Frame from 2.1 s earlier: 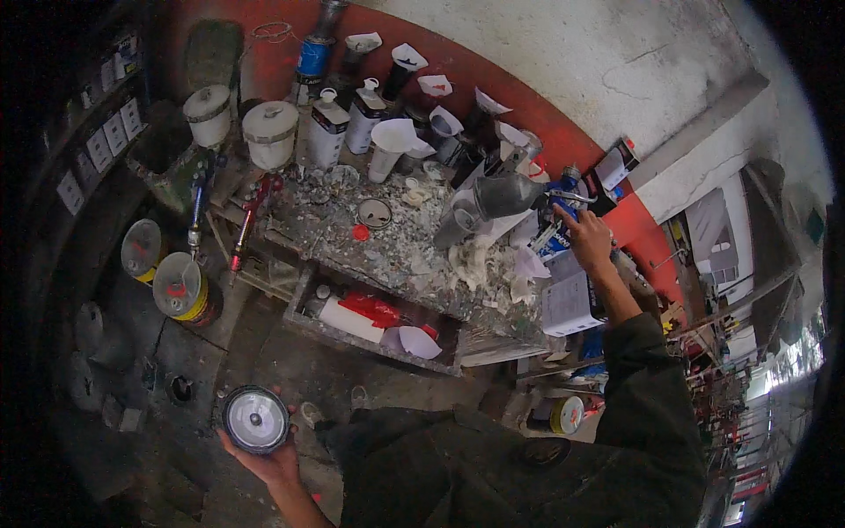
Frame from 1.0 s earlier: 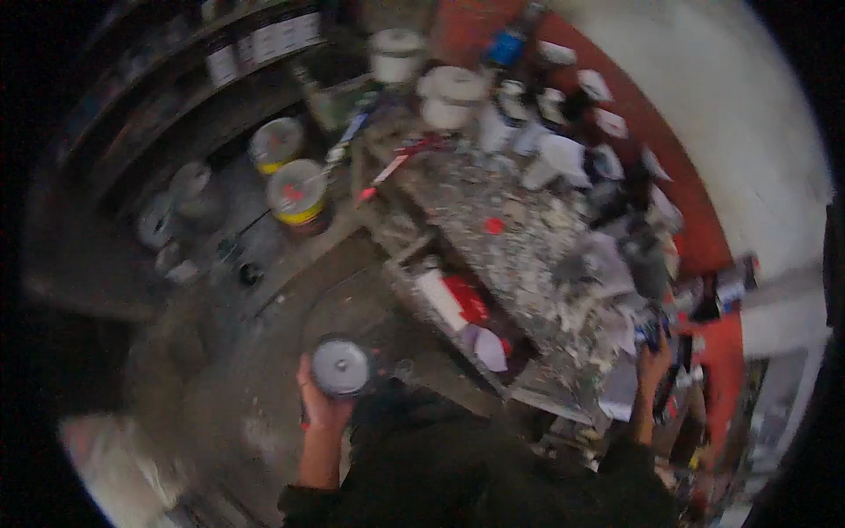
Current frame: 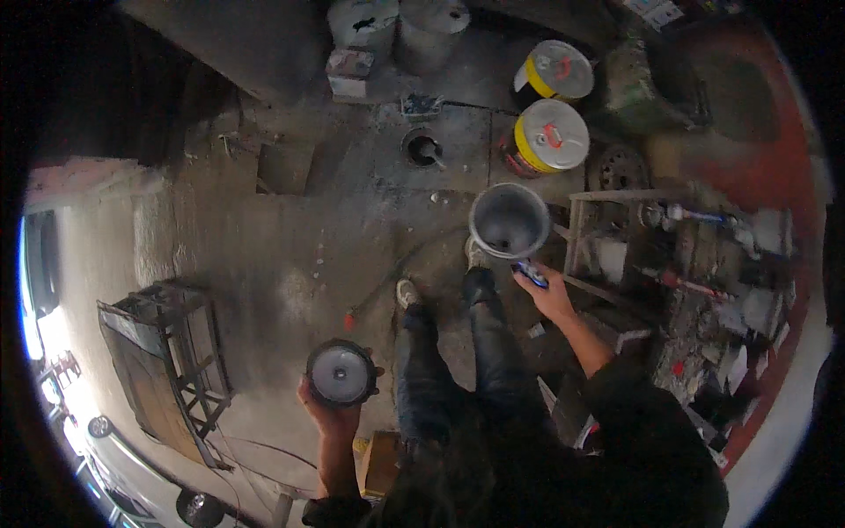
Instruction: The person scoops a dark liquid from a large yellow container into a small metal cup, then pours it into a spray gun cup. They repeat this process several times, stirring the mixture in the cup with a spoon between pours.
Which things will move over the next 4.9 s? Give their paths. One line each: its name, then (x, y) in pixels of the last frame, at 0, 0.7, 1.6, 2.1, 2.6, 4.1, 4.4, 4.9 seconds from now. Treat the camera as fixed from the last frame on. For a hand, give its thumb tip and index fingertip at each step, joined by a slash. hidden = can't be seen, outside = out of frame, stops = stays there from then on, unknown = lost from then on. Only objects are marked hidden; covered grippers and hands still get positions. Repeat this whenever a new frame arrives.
blue spray gun with grey cup: (516, 251) (443, 219) (369, 214) (363, 254) (362, 259) (391, 203) (383, 205) (376, 209)
round black-rimmed cup lid: (341, 374) (368, 234) (375, 238) stops
grey paintbrush: (433, 154) (433, 154) (433, 154) (436, 153) (432, 150) (417, 169) (431, 177) (439, 146)
left hand: (301, 372)/(341, 346) (354, 250)/(358, 251) (383, 248)/(380, 242) (383, 278)/(381, 274) (380, 280)/(376, 276) (386, 224)/(375, 229) (377, 225)/(367, 232) (373, 229)/(364, 233)
right hand: (518, 276)/(522, 266) (451, 232)/(455, 228) (426, 196)/(421, 183) (437, 157)/(437, 150) (440, 147)/(447, 147) (426, 167)/(421, 165) (441, 172)/(436, 169) (443, 151)/(440, 143)

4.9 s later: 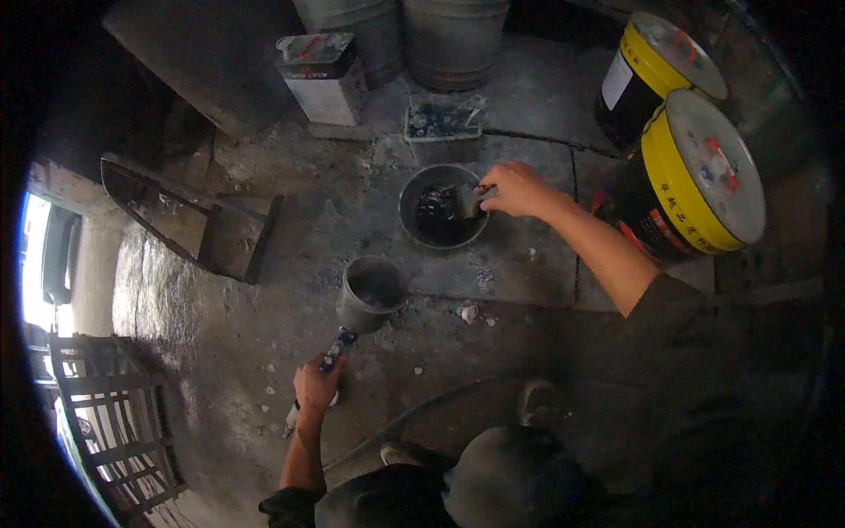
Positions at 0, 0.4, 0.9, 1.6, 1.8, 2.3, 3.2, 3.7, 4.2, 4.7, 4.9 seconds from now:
blue spray gun with grey cup: (355, 321) (356, 328) (372, 329) (365, 324) (360, 319) (355, 327) (368, 326) (370, 332) (345, 321) (273, 220) (273, 211)
grey paintbrush: (477, 197) (465, 214) (410, 291) (396, 293) (418, 264) (465, 202) (395, 285) (400, 299) (398, 281) (464, 201) (473, 201)
left hand: (343, 359)/(331, 362) (345, 361)/(331, 362) (354, 359)/(338, 362) (350, 359)/(334, 356) (345, 356)/(330, 356) (341, 361)/(329, 366) (356, 364)/(339, 367) (354, 361)/(338, 361) (332, 355)/(320, 359) (258, 272)/(250, 262) (256, 260)/(244, 253)
right hand: (487, 208)/(480, 194) (480, 224)/(482, 219) (436, 295)/(432, 284) (429, 297)/(428, 289) (439, 271)/(436, 260) (477, 217)/(473, 206) (411, 277)/(431, 277) (419, 293)/(417, 282) (407, 257)/(424, 251) (484, 200)/(494, 208) (490, 203)/(494, 199)

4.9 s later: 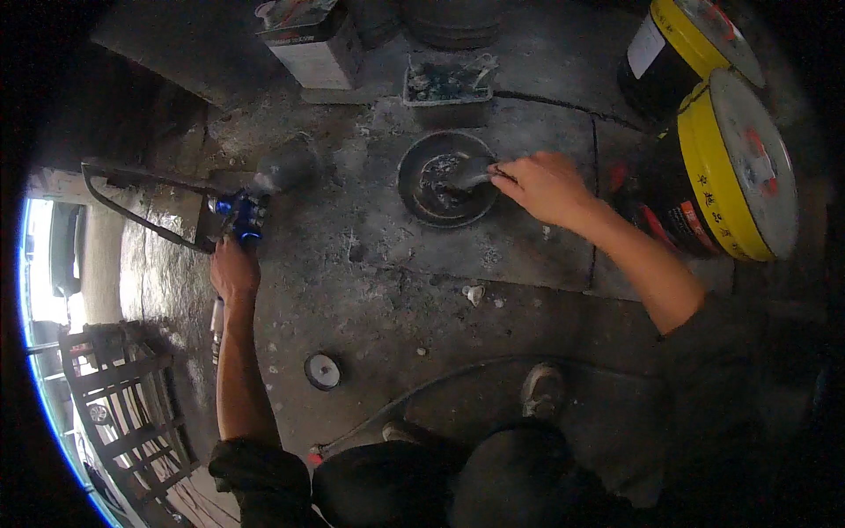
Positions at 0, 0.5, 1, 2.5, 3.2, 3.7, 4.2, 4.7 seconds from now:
blue spray gun with grey cup: (259, 193) (287, 286) (357, 295) (266, 395) (324, 434) (372, 410) (404, 370) (435, 359)
grey paintbrush: (475, 177) (444, 203) (355, 306) (417, 191) (424, 194) (430, 196) (448, 182) (448, 182)
round metal bowl: (448, 178) (448, 178) (448, 178) (412, 169) (278, 144) (420, 189) (428, 181) (428, 181)
black and yellow drum: (710, 172) (710, 172) (710, 172) (710, 172) (710, 172) (710, 172) (710, 172) (705, 189)
left hand: (245, 246)/(232, 240) (293, 331)/(287, 342) (344, 339)/(333, 341) (302, 433)/(305, 435) (359, 455)/(355, 458) (380, 434)/(368, 423) (401, 390)/(391, 374) (413, 382)/(409, 374)
right hand: (495, 180)/(499, 174) (481, 186)/(478, 175) (382, 279)/(387, 262) (453, 148)/(468, 154) (319, 121)/(289, 95) (472, 176)/(485, 177) (646, 181)/(649, 150) (734, 130)/(731, 147)

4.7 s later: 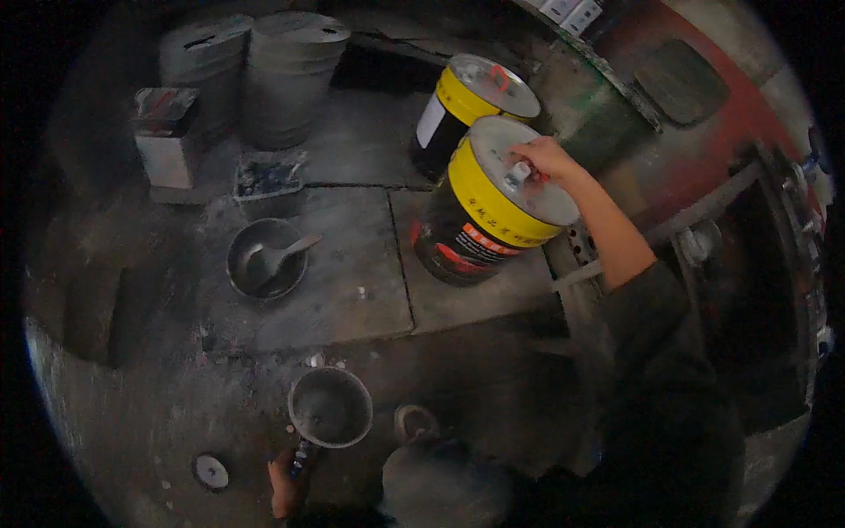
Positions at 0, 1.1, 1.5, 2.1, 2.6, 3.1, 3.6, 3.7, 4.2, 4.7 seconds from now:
blue spray gun with grey cup: (318, 428) (332, 433) (326, 444) (332, 445) (341, 422) (330, 431) (305, 487) (302, 506) outside (285, 468)
round black-rimmed cup lid: (211, 471) (211, 471) (211, 471) (211, 471) (211, 471) (211, 471) (211, 471) (211, 471) (222, 470) (216, 433)
black and yellow drum: (494, 198) (433, 291) (424, 302) (424, 300) (448, 276) (480, 199) (493, 182) stops
left hand: (308, 455)/(301, 450) (324, 479)/(313, 478) (319, 491)/(309, 486) (325, 492)/(314, 485) (332, 464)/(321, 458) (325, 464)/(317, 458) (321, 512)/(311, 504) (325, 527)/(317, 524) outside (304, 502)/(297, 505)
right hand: (510, 149)/(511, 162) (392, 343)/(401, 370) (366, 369)/(371, 389) (363, 368)/(370, 389) (434, 277)/(438, 301) (524, 145)/(516, 155) (388, 189)/(382, 163) (270, 340)/(241, 307) (255, 469)/(202, 460) (274, 445)/(202, 405)

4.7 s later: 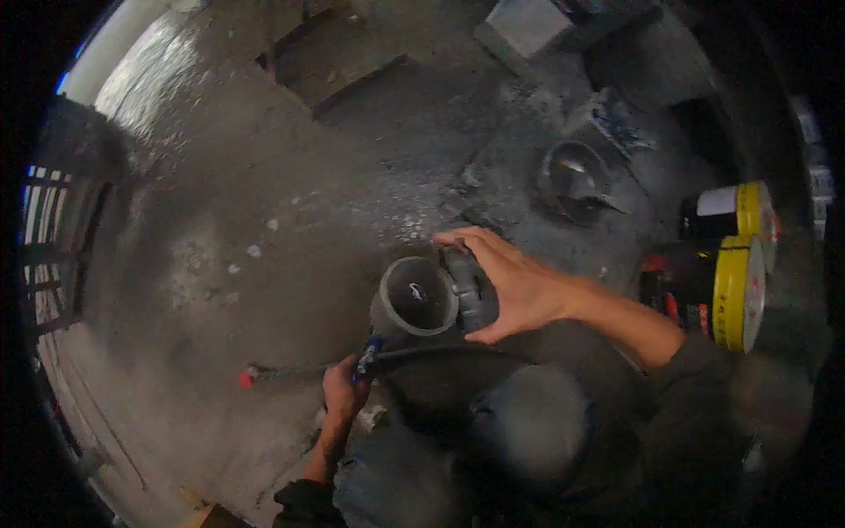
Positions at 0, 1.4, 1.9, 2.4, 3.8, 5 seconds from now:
blue spray gun with grey cup: (387, 329) (493, 333) (519, 247) (687, 226) (800, 186) (801, 200)
round black-rimmed cup lid: (466, 286) (575, 339) (609, 185) (776, 226) hidden hidden
air hose with metal coupler: (416, 354) (416, 354) (416, 354) (416, 354) (521, 271) (516, 335)
left hand: (370, 368)/(359, 364) (450, 353)/(433, 340) (490, 314)/(477, 293) (287, 338)/(282, 335) (621, 296)/(597, 283) (651, 345)/(633, 328)
right hand: (471, 331)/(441, 238) (559, 370)/(561, 278) (547, 290)/(561, 249) (654, 251)/(649, 260) (784, 167)/(786, 192) (783, 195)/(784, 219)

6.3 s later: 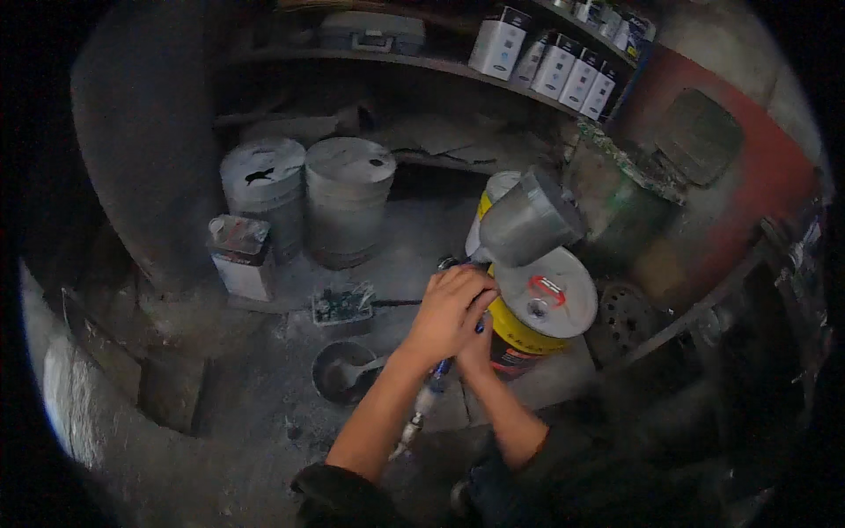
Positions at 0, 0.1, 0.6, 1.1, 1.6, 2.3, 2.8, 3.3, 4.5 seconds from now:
blue spray gun with grey cup: (481, 260) (493, 256) (503, 254) (515, 258) (493, 263) (496, 270) (495, 269) (490, 288) (408, 430)
round black-rimmed cup lid: (560, 202) (569, 205) (576, 202) (599, 206) (565, 193) (577, 199) (604, 205) hidden (407, 369)
air hose with metal coupler: (403, 441) (409, 438) (420, 439) (348, 454) (347, 458) (346, 464) (421, 436) (377, 470) outside
left hand: (496, 299)/(498, 288) (505, 297)/(505, 292) (516, 298)/(513, 291) (514, 312)/(499, 297) (486, 316)/(479, 309) (448, 401)/(431, 384) (415, 450)/(403, 418) (383, 456)/(376, 436) outside
right hand: (449, 313)/(471, 293) (455, 313)/(478, 296) (470, 304)/(480, 292) (480, 296)/(483, 286) (473, 298)/(473, 286) (470, 290)/(479, 285) (488, 276)/(478, 281) (487, 270)/(494, 294) (418, 460)/(424, 456)

